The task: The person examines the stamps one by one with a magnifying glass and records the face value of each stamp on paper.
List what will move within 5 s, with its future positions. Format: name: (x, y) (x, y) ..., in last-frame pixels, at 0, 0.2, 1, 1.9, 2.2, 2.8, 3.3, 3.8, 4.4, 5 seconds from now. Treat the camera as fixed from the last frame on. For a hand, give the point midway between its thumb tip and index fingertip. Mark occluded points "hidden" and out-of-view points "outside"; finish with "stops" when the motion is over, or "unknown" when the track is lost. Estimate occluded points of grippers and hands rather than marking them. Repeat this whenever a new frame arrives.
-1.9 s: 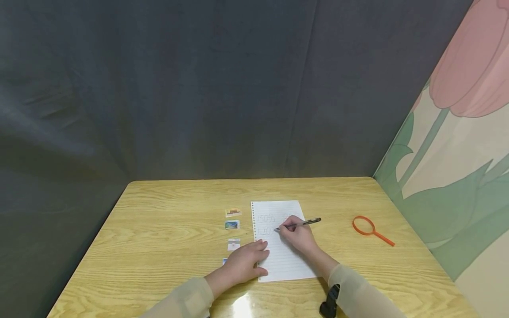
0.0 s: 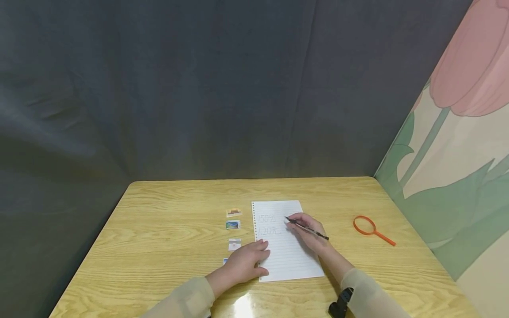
black and clear pen: (307, 229) (302, 233) (301, 238) (344, 238) (351, 243) stops
right hand: (295, 223) (296, 222) (298, 220) (337, 223) (344, 228) (345, 232) (345, 230) (357, 226) (380, 222) (385, 227)

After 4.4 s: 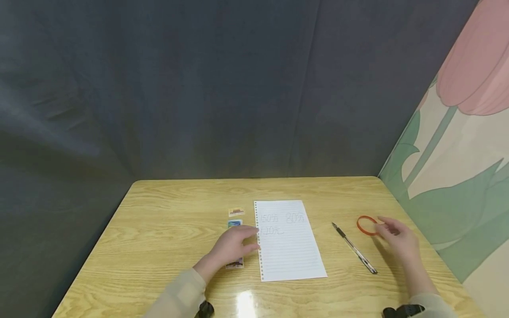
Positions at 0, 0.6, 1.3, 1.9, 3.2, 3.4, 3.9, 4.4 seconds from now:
orange magnifying glass: (377, 231) (377, 231) (377, 231) (379, 232) (353, 214) (332, 212) (284, 207) hidden
left hand: (264, 238) (237, 210) stops
right hand: (384, 222) (389, 227) (387, 229) (387, 232) (362, 217) (341, 214) (292, 208) unknown

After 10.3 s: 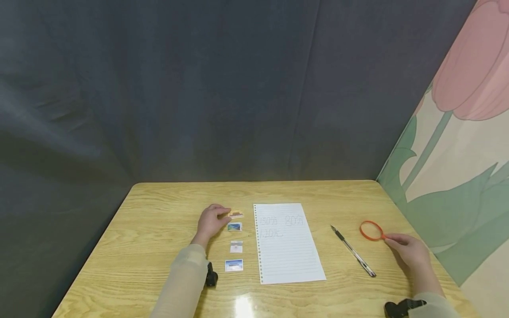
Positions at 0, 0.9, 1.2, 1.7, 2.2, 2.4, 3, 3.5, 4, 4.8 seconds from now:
black and clear pen: (352, 250) (352, 250) (352, 250) (352, 250) (352, 250) (352, 249) (352, 248) (350, 244) (343, 235) (330, 222)
left hand: (236, 214) (236, 214) (236, 214) (236, 214) (236, 214) (236, 214) (236, 214) (237, 211) (275, 231) (291, 266)
right hand: (392, 237) (372, 232) (356, 234) (351, 237) (349, 237) (348, 237) (348, 239) (349, 227) (339, 222) (313, 221)

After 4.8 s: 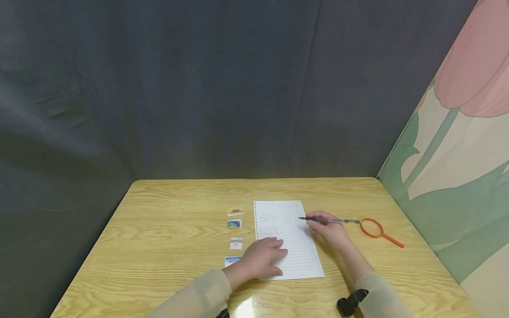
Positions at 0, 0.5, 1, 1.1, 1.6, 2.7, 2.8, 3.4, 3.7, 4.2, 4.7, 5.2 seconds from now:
black and clear pen: (329, 220) (318, 219) (314, 221) (313, 221) (310, 221) (315, 225) stops
right hand: (312, 219) (303, 221) (300, 225) (300, 225) (298, 225) (301, 231) (303, 230) stops

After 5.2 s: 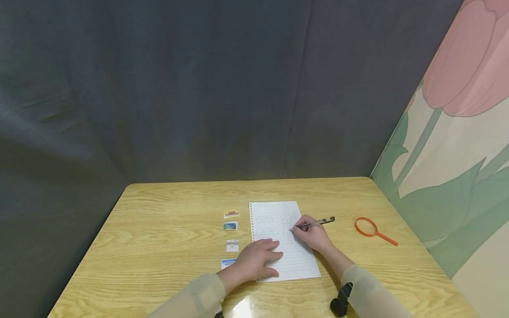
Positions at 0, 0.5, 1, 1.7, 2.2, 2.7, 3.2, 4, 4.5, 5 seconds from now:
black and clear pen: (313, 224) (315, 224) (315, 223) (319, 220) (318, 220) (316, 221) (319, 223) (318, 220) (324, 221) (322, 221)
right hand: (301, 229) (303, 231) (302, 227) (305, 225) (305, 226) (305, 227) (307, 231) (306, 226) (311, 225) (310, 225)

